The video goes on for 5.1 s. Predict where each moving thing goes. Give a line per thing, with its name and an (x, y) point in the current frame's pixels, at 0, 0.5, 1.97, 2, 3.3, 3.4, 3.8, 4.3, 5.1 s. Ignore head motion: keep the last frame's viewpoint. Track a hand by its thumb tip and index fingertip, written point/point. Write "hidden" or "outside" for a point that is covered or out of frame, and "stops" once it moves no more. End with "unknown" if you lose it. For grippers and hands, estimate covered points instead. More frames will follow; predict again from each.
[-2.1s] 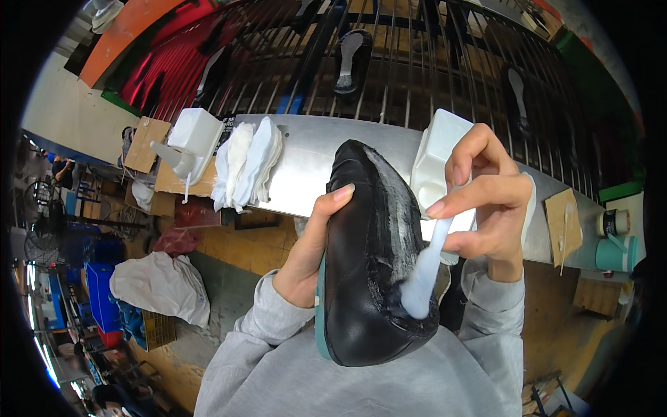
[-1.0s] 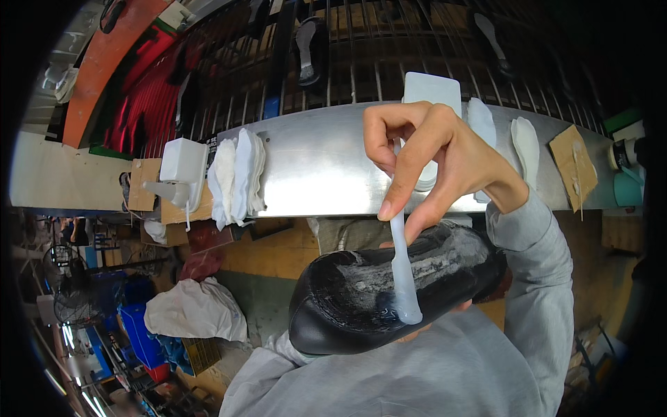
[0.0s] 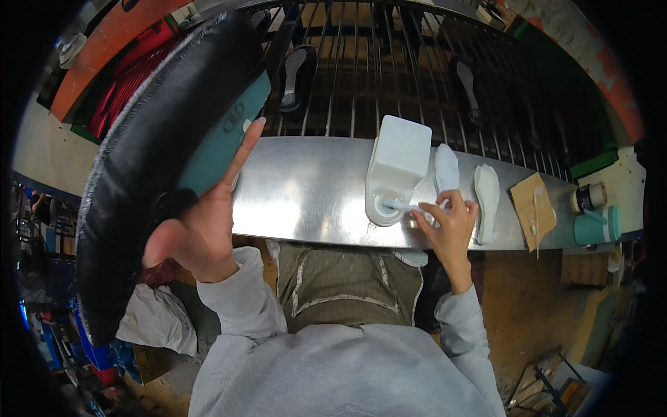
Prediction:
black leather shoe on teal last: (167, 156) (272, 165) (327, 201) (324, 201) (299, 191) (295, 194) (307, 207) (321, 209) (336, 228)
pale blue glue toothbrush: (412, 207) (422, 235) (436, 275) (436, 279) (429, 265) (427, 277) (432, 285) (429, 276) (427, 274)
left hand: (144, 263)/(158, 117) (296, 179)/(238, 180) (374, 230)/(368, 322) (374, 231)/(365, 317) (351, 206)/(299, 206) (344, 203)/(290, 194) (329, 187)/(261, 158) (332, 188)/(275, 148) (332, 205)/(275, 145)
right hand: (419, 215)/(426, 207) (421, 237)/(437, 206) (424, 271)/(450, 216) (424, 276)/(449, 222) (413, 268)/(431, 220) (414, 281)/(431, 235) (417, 289)/(434, 246) (419, 280)/(436, 231) (415, 277)/(428, 234)

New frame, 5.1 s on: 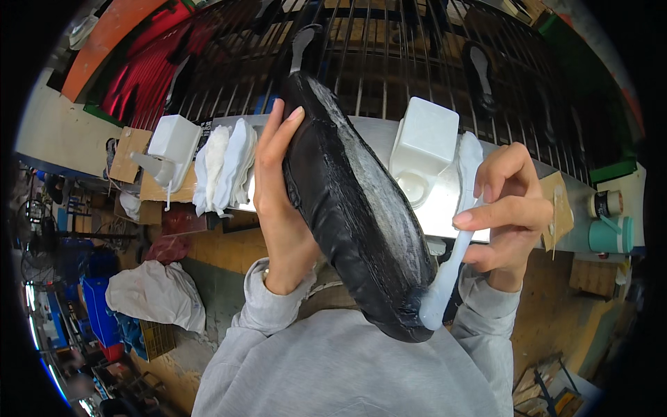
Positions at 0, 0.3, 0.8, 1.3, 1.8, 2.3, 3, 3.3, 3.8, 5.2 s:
black leather shoe on teal last: (360, 208) (360, 226) (370, 265) (374, 272) (349, 267) (266, 210) (246, 199) (253, 196) (366, 160) (427, 105)
pale blue glue toothbrush: (453, 263) (444, 266) (410, 262) (386, 246) (355, 215) (522, 133) (510, 156) (516, 200) (517, 273) (505, 184)
white felt sole filler: (512, 189) (512, 189) (512, 189) (512, 189) (512, 189) (512, 189) (512, 189) (519, 190) (517, 252) (492, 211)
left hand: (356, 184)/(298, 117) (361, 208)/(310, 142) (390, 284)/(383, 211) (379, 301)/(394, 233) (331, 281)/(358, 211) (187, 243)/(245, 162) (178, 190)/(269, 162) (190, 182)/(272, 157) (364, 133)/(428, 126) (355, 60)/(417, 66)
right hand: (440, 265)/(459, 220) (429, 271)/(446, 225) (402, 267)/(405, 219) (398, 260)/(393, 209) (378, 220)/(372, 196) (499, 149)/(499, 145) (508, 173)/(512, 166) (513, 202)/(515, 191) (504, 291)/(506, 283) (475, 183)/(483, 155)

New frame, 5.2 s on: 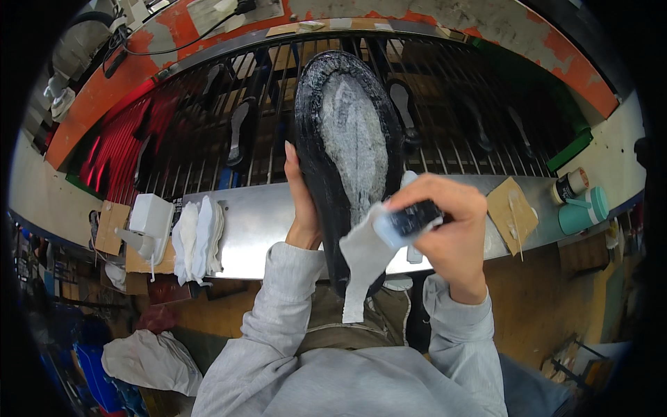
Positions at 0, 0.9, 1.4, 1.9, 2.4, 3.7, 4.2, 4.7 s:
black leather shoe on teal last: (347, 167) (319, 237) (293, 233) (289, 240) (272, 258) (267, 252) (281, 256) (252, 256)
pale blue glue toothbrush: (409, 222) (380, 99) (329, 322) (363, 314) (388, 234) (329, 259) (357, 188) (347, 314)
white felt sole filler: (365, 255) (366, 236) (297, 220) (301, 225) (274, 239) (295, 258) (304, 264) (260, 239)
left hand: (277, 146)/(337, 131) (246, 199)/(273, 180) (248, 200)/(302, 187) (241, 202)/(298, 188) (235, 230)/(279, 218) (224, 260)/(270, 239) (224, 267)/(264, 242) (212, 235)/(252, 211)
right hand: (382, 228)/(381, 205) (363, 160)/(388, 131) (333, 306)/(318, 284) (336, 313)/(333, 286) (401, 249)/(402, 240) (354, 249)/(348, 220) (375, 206)/(376, 179) (362, 304)/(356, 283)

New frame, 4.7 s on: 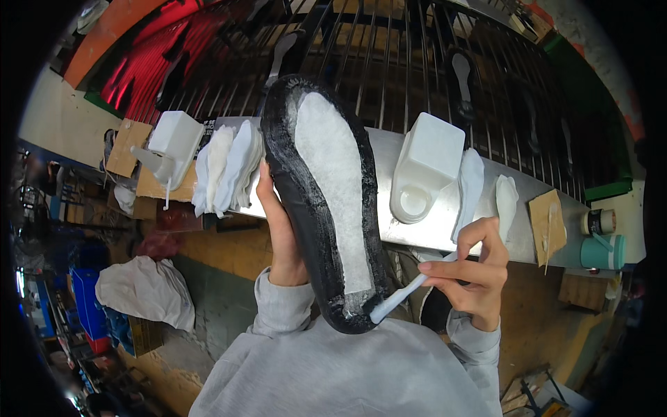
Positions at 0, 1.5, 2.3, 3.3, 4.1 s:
black leather shoe on teal last: (325, 203) (348, 91) (374, 36) (370, 11) (370, 11)
pale blue glue toothbrush: (409, 289) (508, 218) (493, 209) (511, 234) (432, 208)
white felt sole filler: (336, 182) (350, 70) (378, 31) (372, 6) (372, 6)
black leather shoe on teal last: (462, 81) (462, 81) (462, 81) (408, 60) (264, 221)
left hand: (261, 165)/(312, 146) (346, 71)/(371, 76) (360, 24)/(369, 36) (348, 62)/(389, 53) (201, 223)/(265, 170)
right hand: (425, 280)/(428, 257) (501, 225)/(507, 217) (487, 219)/(494, 208) (507, 242)/(513, 232) (439, 218)/(446, 210)

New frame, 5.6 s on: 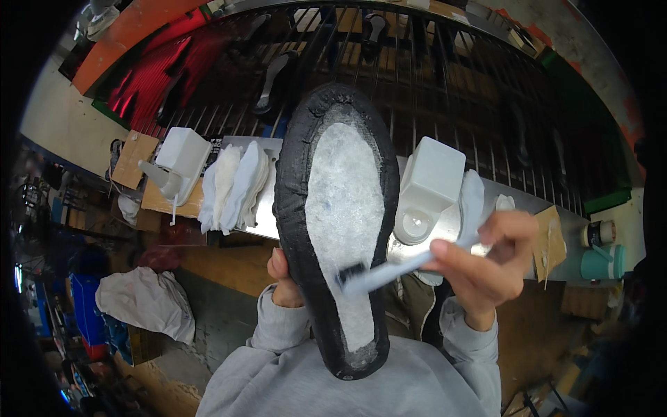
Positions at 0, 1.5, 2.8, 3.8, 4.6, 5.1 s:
pale blue glue toothbrush: (401, 268) (442, 231) (438, 273) (468, 191) (469, 272) (459, 292)
black leather shoe on teal last: (339, 224) (305, 241) (322, 221) (395, 232) (396, 230) (382, 235)
left hand: (277, 263)/(331, 199) (241, 212)/(329, 190) (295, 275)/(311, 191) (389, 353)/(396, 220) (379, 361)/(390, 198) (376, 352)/(379, 182)
right hand: (421, 262)/(437, 238) (454, 246)/(457, 237) (440, 273)/(456, 247) (459, 219)/(498, 181) (456, 277)/(488, 218) (454, 298)/(478, 245)

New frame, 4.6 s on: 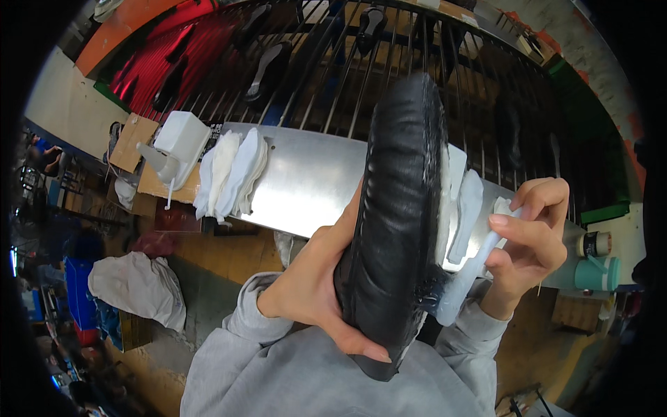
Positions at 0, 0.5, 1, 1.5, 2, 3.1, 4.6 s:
pale blue glue toothbrush: (469, 271) (457, 292) (452, 298) (452, 279) (437, 239) (440, 295) (396, 283)
black leather shoe on teal last: (396, 224) (382, 228) (349, 224) (338, 217) (349, 222) (349, 263) (346, 306)
left hand: (371, 358)/(392, 190) (369, 348)/(382, 174) (348, 321)/(363, 181) (280, 235)/(320, 158) (304, 247)/(336, 177) (276, 199)/(341, 192) (354, 238)/(400, 253)
right hand: (456, 275)/(491, 217) (452, 297)/(479, 244) (444, 316)/(460, 269) (447, 284)/(460, 247) (435, 258)/(459, 217) (432, 302)/(447, 257) (404, 303)/(393, 247)

